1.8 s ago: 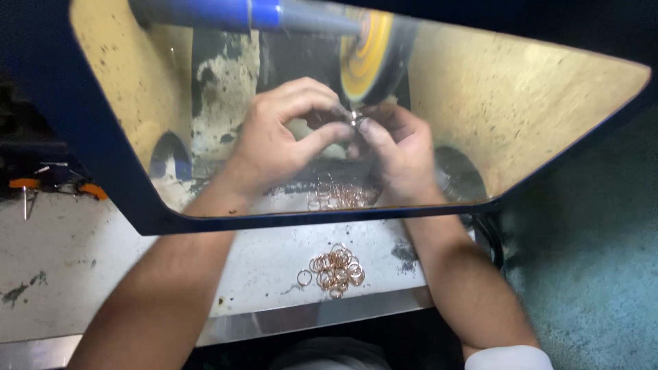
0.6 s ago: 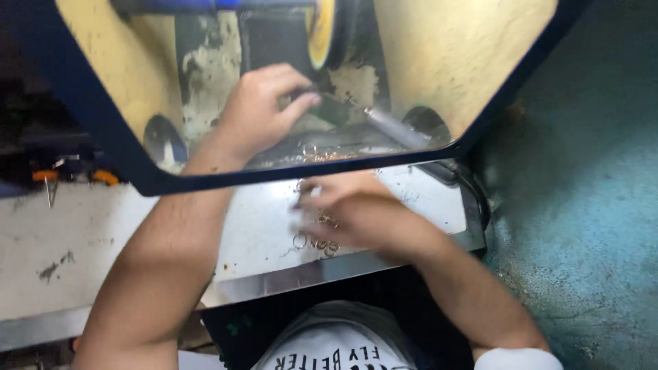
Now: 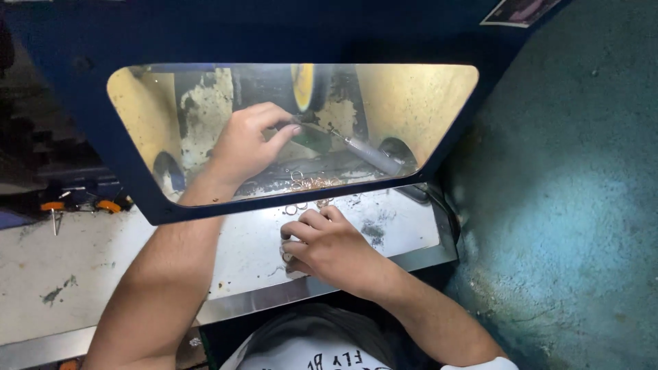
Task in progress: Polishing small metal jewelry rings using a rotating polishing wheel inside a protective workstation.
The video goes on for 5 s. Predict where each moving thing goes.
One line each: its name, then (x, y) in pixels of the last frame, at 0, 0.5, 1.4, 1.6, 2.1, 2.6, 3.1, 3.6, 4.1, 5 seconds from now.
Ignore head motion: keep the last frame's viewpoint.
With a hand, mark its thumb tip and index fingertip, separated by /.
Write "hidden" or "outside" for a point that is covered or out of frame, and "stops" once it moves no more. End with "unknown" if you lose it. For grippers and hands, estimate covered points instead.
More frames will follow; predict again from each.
small shiny metal ring: (287, 256) (288, 212) (290, 129) (287, 124) (284, 123) (292, 132) (296, 135) (304, 141) stops
green polishing compound bar: (313, 139) (313, 139) (311, 133) (320, 130) (329, 127) (310, 137) hidden hidden hidden hidden
left hand: (298, 124)/(297, 121) (291, 129)/(285, 122) (293, 140)/(289, 135) (292, 138)/(287, 117) (290, 136)/(285, 111) (291, 141)/(289, 126) (300, 146)/(292, 138) (302, 150)/(299, 138) (300, 142)/(302, 134) (301, 143)/(302, 135)
right hand: (288, 265)/(295, 251) (314, 177)/(317, 165) (313, 144)/(315, 128) (334, 127)/(325, 110) (307, 136)/(327, 113) (302, 147)/(306, 124) (299, 145)/(297, 126) (308, 142)/(310, 134) (310, 136)/(312, 132) (315, 137)/(316, 134)

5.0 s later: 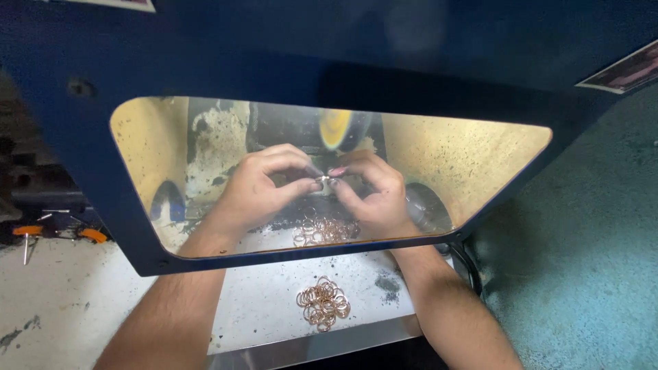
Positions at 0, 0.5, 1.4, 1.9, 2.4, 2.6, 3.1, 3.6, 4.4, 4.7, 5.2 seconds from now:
small shiny metal ring: (325, 180) (325, 185) (326, 188) (335, 191) (328, 186) (330, 179) (333, 151) (332, 151) (334, 153) (335, 156) (331, 151)
left hand: (318, 183)/(319, 173) (318, 186)/(319, 177) (316, 188)/(325, 183) (319, 195)/(335, 190) (327, 199)/(334, 192) (329, 189)/(338, 185) (327, 153)/(336, 151) (325, 149)/(330, 146) (333, 157)/(341, 156) (323, 154)/(328, 154) (321, 151)/(322, 152)
right hand: (333, 176)/(333, 172) (336, 182)/(336, 178) (332, 185)/(336, 179) (343, 185)/(339, 184) (336, 189)/(332, 178) (336, 185)/(333, 175) (342, 155)/(338, 157) (338, 152)/(336, 156) (345, 159)/(339, 160) (339, 157)/(338, 149) (338, 153)/(333, 155)

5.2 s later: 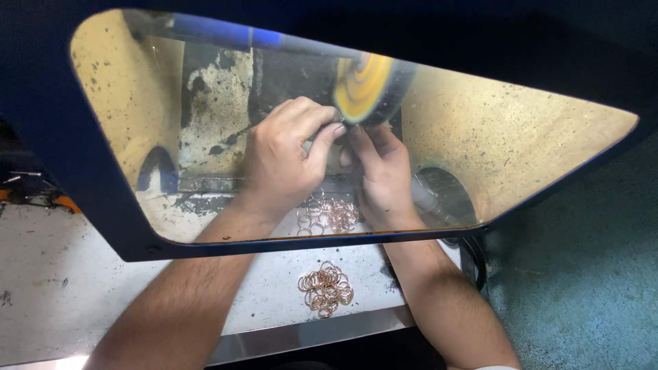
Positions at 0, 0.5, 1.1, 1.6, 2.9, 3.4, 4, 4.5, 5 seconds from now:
small shiny metal ring: (347, 123) (365, 144) (351, 126) (355, 126) (356, 144) (352, 140) (354, 134) (347, 122) (358, 139)
left hand: (338, 122)/(339, 124) (355, 141)/(353, 146) (345, 128)/(342, 135) (350, 130)/(345, 134) (350, 135)/(354, 130) (348, 146)/(345, 135) (350, 137)/(350, 128) (343, 120)/(343, 120) (354, 146)/(352, 133)
right hand: (353, 127)/(345, 128) (365, 143)/(364, 137) (355, 127)/(341, 123) (359, 126)/(347, 125) (356, 150)/(360, 145) (354, 153)/(354, 148) (360, 141)/(352, 137) (354, 128)/(341, 128) (359, 155)/(353, 148)

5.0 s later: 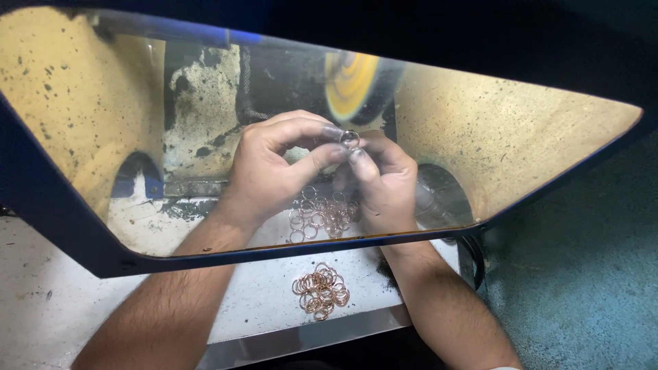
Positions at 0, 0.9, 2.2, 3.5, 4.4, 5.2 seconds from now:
small shiny metal ring: (351, 140) (341, 122) (337, 128) (339, 132) (341, 128) (338, 126)
left hand: (346, 148)/(343, 134) (343, 131)/(344, 128) (340, 138)/(338, 132) (339, 142)/(329, 130) (343, 129)/(343, 131) (344, 139)/(339, 140)
right hand: (352, 155)/(346, 149) (344, 129)/(339, 127) (339, 134)/(333, 136) (346, 136)/(346, 130) (344, 135)/(339, 127) (336, 139)/(335, 131)

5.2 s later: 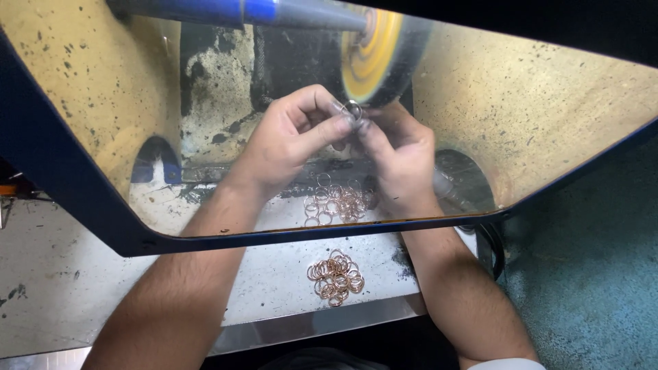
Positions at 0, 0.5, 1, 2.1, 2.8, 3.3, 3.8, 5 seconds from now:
small shiny metal ring: (353, 110) (352, 114) (358, 107) (353, 115) (358, 120) (353, 105) (356, 107) (361, 129)
left hand: (358, 122)/(354, 124) (354, 125)/(347, 113) (357, 111)/(357, 110) (351, 125)/(347, 118) (354, 133)/(348, 118) (362, 118)/(358, 113) (356, 110)/(363, 111) (357, 130)/(357, 118)
right hand: (351, 123)/(350, 116) (354, 123)/(363, 116) (359, 114)/(352, 109) (359, 119)/(354, 113) (370, 118)/(368, 111) (360, 112)/(352, 113) (363, 114)/(355, 110) (364, 134)/(368, 124)

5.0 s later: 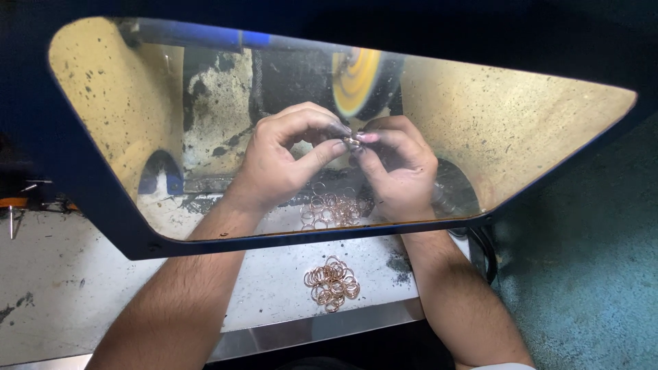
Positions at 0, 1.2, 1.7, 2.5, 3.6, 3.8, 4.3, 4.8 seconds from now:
small shiny metal ring: (353, 141) (354, 127) stops
right hand: (357, 145)/(360, 136) (357, 129)/(356, 121) (362, 135)/(364, 124) (358, 133)/(361, 125) (357, 134)/(364, 123) (360, 130)/(361, 124) (357, 127)/(356, 121) (360, 132)/(363, 125)

